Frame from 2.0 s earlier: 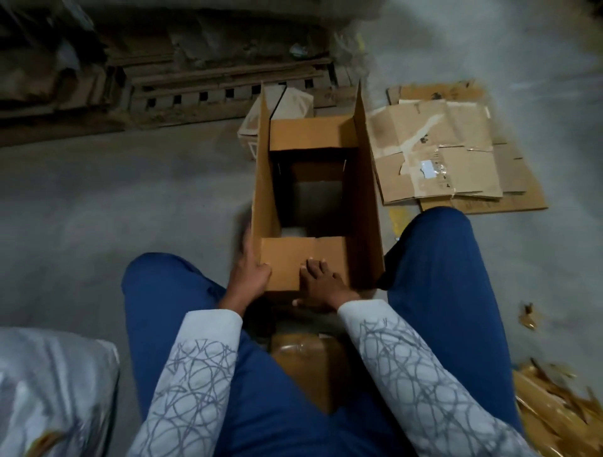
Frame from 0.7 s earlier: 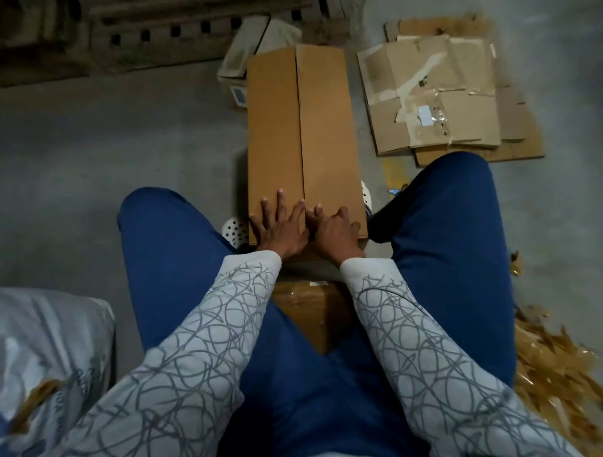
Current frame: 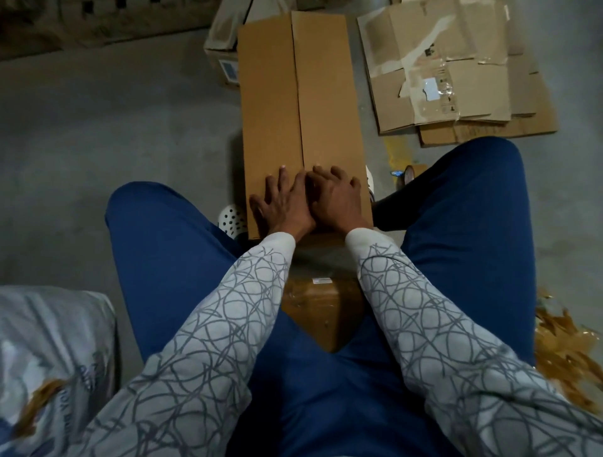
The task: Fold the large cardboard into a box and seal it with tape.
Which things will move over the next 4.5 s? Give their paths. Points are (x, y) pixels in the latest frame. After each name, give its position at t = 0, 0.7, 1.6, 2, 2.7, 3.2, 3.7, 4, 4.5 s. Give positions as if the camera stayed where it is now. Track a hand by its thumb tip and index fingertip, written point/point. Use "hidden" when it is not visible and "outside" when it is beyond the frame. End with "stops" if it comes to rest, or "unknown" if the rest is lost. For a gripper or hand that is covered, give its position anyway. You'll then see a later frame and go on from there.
roll of brown packing tape: (411, 175) (411, 175) (411, 175) (411, 175) (419, 167) (423, 126) (341, 120) (321, 163) (351, 201)
small blue-handled blade: (398, 173) (398, 173) (398, 173) (398, 173) (402, 154) (374, 144) (308, 122) (290, 181) (340, 208)
left hand: (320, 219)/(304, 169) (310, 216)/(306, 165) (318, 211)/(302, 167) (336, 186)/(322, 150) (409, 162)/(416, 139) (404, 108)/(416, 107) (295, 89)/(303, 104) (263, 165)/(278, 158) (320, 205)/(321, 198)
right hand: (309, 193)/(308, 170) (305, 204)/(311, 170) (323, 196)/(318, 187) (362, 189)/(357, 177) (410, 166)/(432, 170) (418, 133)/(438, 132) (342, 148)/(374, 109) (335, 186)/(344, 133) (369, 206)/(365, 184)

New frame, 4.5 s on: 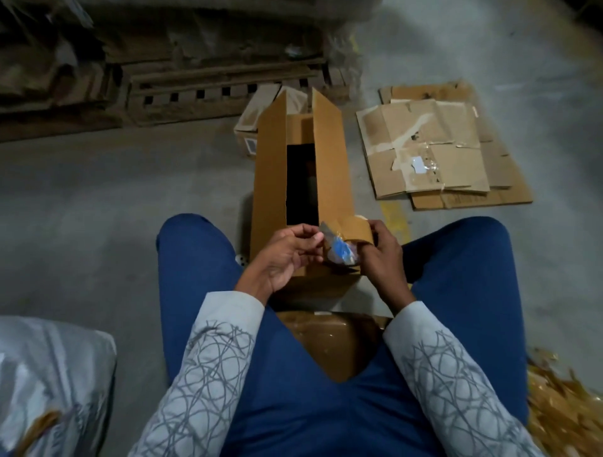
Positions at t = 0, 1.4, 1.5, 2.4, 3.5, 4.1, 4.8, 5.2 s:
roll of brown packing tape: (347, 239) (317, 243) (318, 243) (294, 229) (328, 223) (327, 252) (344, 234) (327, 219)
small blue-handled blade: (337, 244) (322, 231) (321, 231) (320, 329) (331, 348) stops
left hand: (322, 241)/(322, 236) (305, 229)/(305, 226) (305, 230)/(305, 227) (273, 220)/(274, 215) (289, 221)/(280, 219) (303, 240)/(292, 238) (299, 208)/(278, 200) (311, 195)/(296, 185)
right hand: (362, 245)/(359, 228) (330, 243)/(331, 228) (331, 240)/(332, 227) (334, 323)/(323, 306) (329, 243)/(333, 210) (317, 243)/(323, 235) (350, 195)/(352, 211) (330, 190)/(325, 205)

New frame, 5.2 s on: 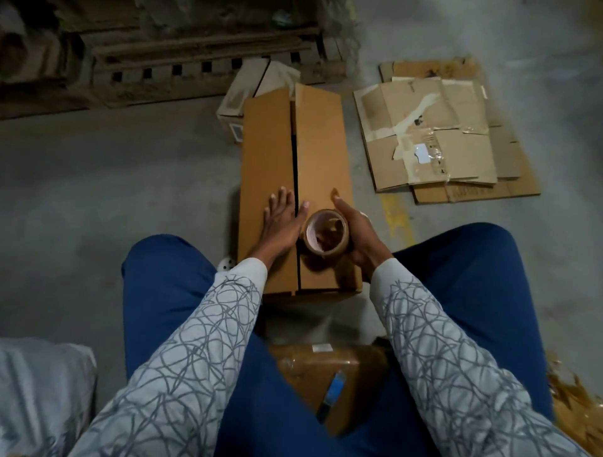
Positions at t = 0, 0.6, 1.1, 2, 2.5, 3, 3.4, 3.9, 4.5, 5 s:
large brown cardboard box: (297, 193) (296, 194) (294, 173) stops
roll of brown packing tape: (326, 234) (299, 143) (292, 128) (292, 101) (293, 107) (295, 112) (296, 125) (295, 125) stops
left hand: (307, 204)/(290, 190) (293, 134)/(289, 105) (300, 100)/(289, 105) (293, 69)/(290, 79) (299, 79)/(291, 94) (300, 84)/(288, 92) (294, 87)/(284, 97) (297, 92)/(291, 94) (287, 98)/(290, 75) (289, 94)/(281, 109)
right hand: (330, 200)/(324, 215) (305, 123)/(302, 131) (295, 102)/(293, 109) (284, 103)/(304, 84) (284, 112)/(291, 89) (280, 108)/(289, 89) (288, 112)/(295, 101) (288, 113)/(294, 108) (283, 119)/(291, 109) (284, 118)/(291, 108)

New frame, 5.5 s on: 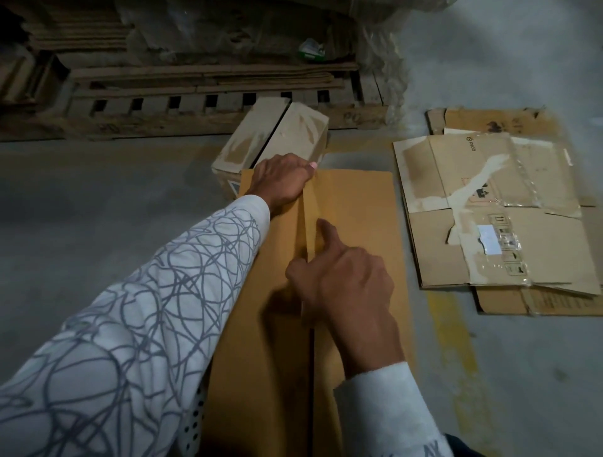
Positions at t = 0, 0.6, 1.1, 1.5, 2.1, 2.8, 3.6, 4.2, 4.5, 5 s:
large brown cardboard box: (313, 306) (312, 334) (309, 363) (311, 364) (308, 357) (304, 382) (314, 393) (318, 393) (321, 419) (318, 428)
roll of brown packing tape: (322, 278) (319, 296) (310, 349) (315, 376) (306, 419) outside outside outside outside outside
left hand: (312, 161)/(303, 185) (306, 230)/(327, 221) (315, 268)/(317, 257) (312, 302)/(317, 260) (304, 314)/(318, 281) (277, 377)/(330, 334) (316, 444)/(343, 398) outside/(345, 421) outside outside
right hand: (304, 250)/(327, 207) (286, 287)/(328, 248) (283, 342)/(310, 307) (280, 391)/(318, 324) (281, 400)/(313, 375) outside/(327, 452) outside outside outside outside

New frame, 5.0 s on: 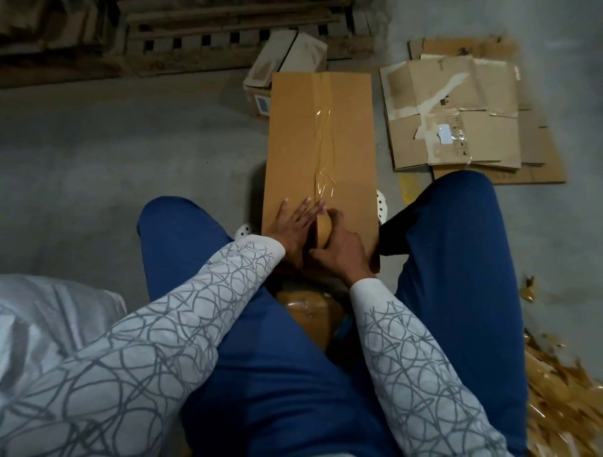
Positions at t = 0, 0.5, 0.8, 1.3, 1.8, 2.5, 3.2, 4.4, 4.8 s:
large brown cardboard box: (320, 170) (334, 149) (332, 145) (331, 150) (332, 152) (333, 155) (339, 157) stops
roll of brown packing tape: (326, 234) (341, 206) (343, 228) (338, 248) (337, 237) (338, 248) (340, 252) (344, 251) (341, 271)
left hand: (302, 264)/(320, 204) (328, 226)/(337, 185) (333, 239)/(337, 186) (326, 249)/(342, 196) (325, 242)/(345, 201) (320, 246)/(336, 221) (324, 246)/(341, 217) (316, 245)/(349, 219) (317, 224)/(328, 217)
right hand: (308, 251)/(328, 212) (326, 212)/(350, 190) (324, 226)/(338, 227) (325, 235)/(334, 235) (320, 242)/(338, 224) (321, 232)/(342, 230) (326, 265)/(349, 235) (342, 245)/(343, 247) (340, 262)/(340, 266)

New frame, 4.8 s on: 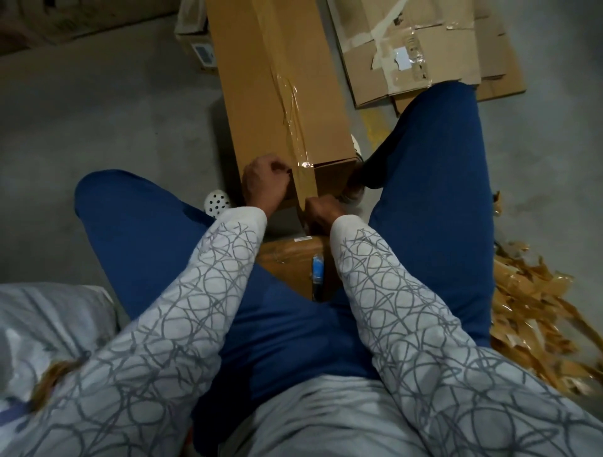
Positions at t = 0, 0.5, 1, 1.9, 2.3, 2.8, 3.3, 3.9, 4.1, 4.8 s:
large brown cardboard box: (281, 92) (281, 92) (281, 92) (281, 92) (281, 92) (281, 92) (281, 92) (293, 90) (288, 85) (289, 92)
roll of brown packing tape: (312, 217) (309, 217) (312, 218) (310, 217) (308, 216) (308, 218) (300, 223) (245, 156) (251, 145) (249, 149)
small blue-handled blade: (318, 275) (318, 275) (318, 275) (325, 167) (315, 179) (312, 185) hidden hidden hidden hidden
left hand: (278, 172)/(287, 164) (316, 199)/(314, 209) (321, 200)/(313, 212) (313, 195)/(305, 210) (312, 196)/(305, 207) (310, 199)/(307, 211) (310, 217)/(306, 222) (278, 140)/(251, 151) (293, 144)/(261, 147) (294, 153)/(270, 145)
right hand: (309, 208)/(310, 213) (312, 205)/(323, 205) (318, 260)/(312, 230) (331, 169)/(334, 164) (319, 177)/(326, 172) (323, 180)/(323, 181) (327, 203)/(326, 191) (327, 169)/(342, 172) (329, 183)/(340, 180) (313, 161)/(313, 158)

